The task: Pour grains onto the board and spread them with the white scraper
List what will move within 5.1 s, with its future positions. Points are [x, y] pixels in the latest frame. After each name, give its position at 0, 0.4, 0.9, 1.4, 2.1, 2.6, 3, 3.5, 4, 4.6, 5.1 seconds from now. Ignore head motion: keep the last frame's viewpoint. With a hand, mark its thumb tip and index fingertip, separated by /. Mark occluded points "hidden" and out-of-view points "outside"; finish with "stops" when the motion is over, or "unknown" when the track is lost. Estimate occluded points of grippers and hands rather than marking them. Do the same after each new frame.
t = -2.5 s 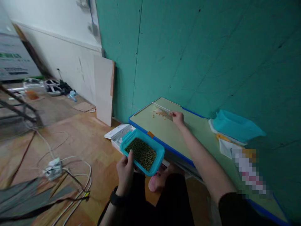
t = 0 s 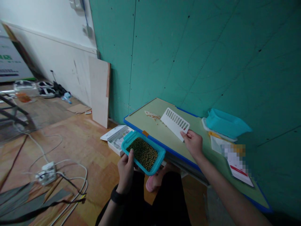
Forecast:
teal plastic tray of grains: [143, 153] [144, 153] [144, 153] [145, 152] [143, 149] [139, 148] stops
white slotted scraper: [175, 123] [169, 120] [166, 123] [185, 133] [169, 132] [164, 115] [160, 115] [158, 114] [155, 116] [155, 118] [170, 126]
left hand: [134, 151]/[136, 158] [134, 151]/[135, 160] [134, 151]/[136, 158] [136, 151]/[136, 161] [134, 144]/[134, 156] [130, 143]/[130, 155] [129, 143]/[129, 155] [128, 143]/[129, 155] [129, 142]/[129, 154] [129, 143]/[130, 155] [130, 144]/[131, 156]
right hand: [181, 132]/[180, 132] [176, 129]/[175, 129] [175, 130]/[174, 128] [194, 146]/[193, 144] [179, 142]/[177, 140] [172, 122]/[171, 120] [168, 121]/[168, 118] [165, 119]/[165, 117] [163, 121]/[163, 119] [164, 123]/[164, 121] [178, 134]/[178, 130]

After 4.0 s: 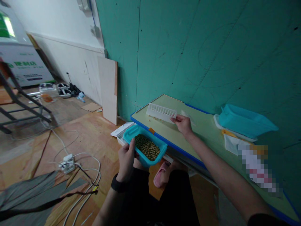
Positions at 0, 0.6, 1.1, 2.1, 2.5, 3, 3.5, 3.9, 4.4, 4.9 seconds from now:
white slotted scraper: [161, 113] [161, 115] [177, 124] [162, 116] [152, 120] [171, 109] [171, 111] [170, 111] [167, 113] [164, 115]
left hand: [135, 139]/[136, 150] [136, 140]/[136, 152] [137, 141]/[138, 152] [133, 139]/[135, 149] [130, 137]/[131, 148] [134, 139]/[135, 149] [136, 139]/[136, 151] stops
right hand: [170, 118]/[170, 116] [171, 120]/[171, 118] [187, 132]/[186, 128] [171, 123]/[170, 121] [162, 126]/[160, 124] [179, 117]/[179, 114] [180, 117]/[180, 115] [178, 117]/[179, 115] [175, 118]/[176, 116] [173, 120]/[173, 117]

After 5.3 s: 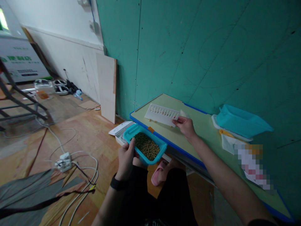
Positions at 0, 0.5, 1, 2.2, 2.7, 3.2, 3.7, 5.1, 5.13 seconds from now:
white slotted scraper: [162, 115] [169, 115] [187, 135] [164, 122] [164, 127] [182, 110] [179, 112] stops
right hand: [171, 121]/[171, 118] [177, 122]/[178, 119] [196, 147]/[195, 145] [174, 131]/[173, 128] [176, 133]/[176, 131] [187, 116]/[189, 114] [184, 118]/[185, 116] stops

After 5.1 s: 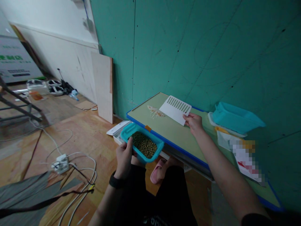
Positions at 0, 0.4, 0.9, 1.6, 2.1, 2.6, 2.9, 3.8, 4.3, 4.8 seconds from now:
teal plastic tray of grains: [142, 143] [142, 142] [143, 142] [143, 143] [149, 147] [156, 149] [157, 149] [146, 143] stops
white slotted scraper: [175, 110] [172, 110] [171, 111] [168, 112] [178, 114] [190, 142] [188, 135] [170, 114] [166, 114] [162, 112]
left hand: [133, 138]/[134, 149] [133, 138]/[134, 149] [133, 138]/[134, 149] [133, 138]/[134, 149] [139, 142]/[140, 154] [147, 144]/[147, 156] [148, 143]/[148, 154] [139, 138]/[139, 150] stops
right hand: [182, 115]/[183, 114] [180, 117]/[181, 115] [178, 116]/[180, 115] [176, 117]/[178, 116] [185, 120]/[187, 118] [201, 159]/[199, 156] [198, 149]/[196, 146] [179, 122]/[178, 121] [174, 121]/[174, 119] [170, 118]/[170, 117]

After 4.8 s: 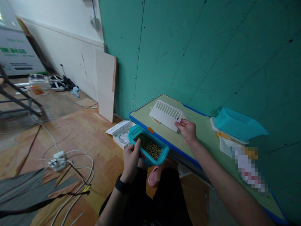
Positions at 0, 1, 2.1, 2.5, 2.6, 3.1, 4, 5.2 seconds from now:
white slotted scraper: [166, 115] [159, 115] [164, 121] [169, 124] [173, 125] [177, 129] [171, 126] [167, 124]
right hand: [174, 121]/[174, 120] [167, 120]/[167, 119] [174, 128]/[173, 126] [180, 132]/[180, 130] [183, 134]/[183, 131] [187, 138]/[187, 135] [181, 134]/[181, 131] [176, 133]/[177, 130]

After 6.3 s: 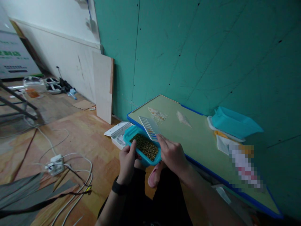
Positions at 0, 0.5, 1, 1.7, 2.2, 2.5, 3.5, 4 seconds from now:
white slotted scraper: [150, 129] [182, 124] [176, 119] [169, 113] [166, 114] [165, 114] [161, 116] [161, 118]
right hand: [165, 145]/[156, 135] [191, 137]/[189, 134] unknown

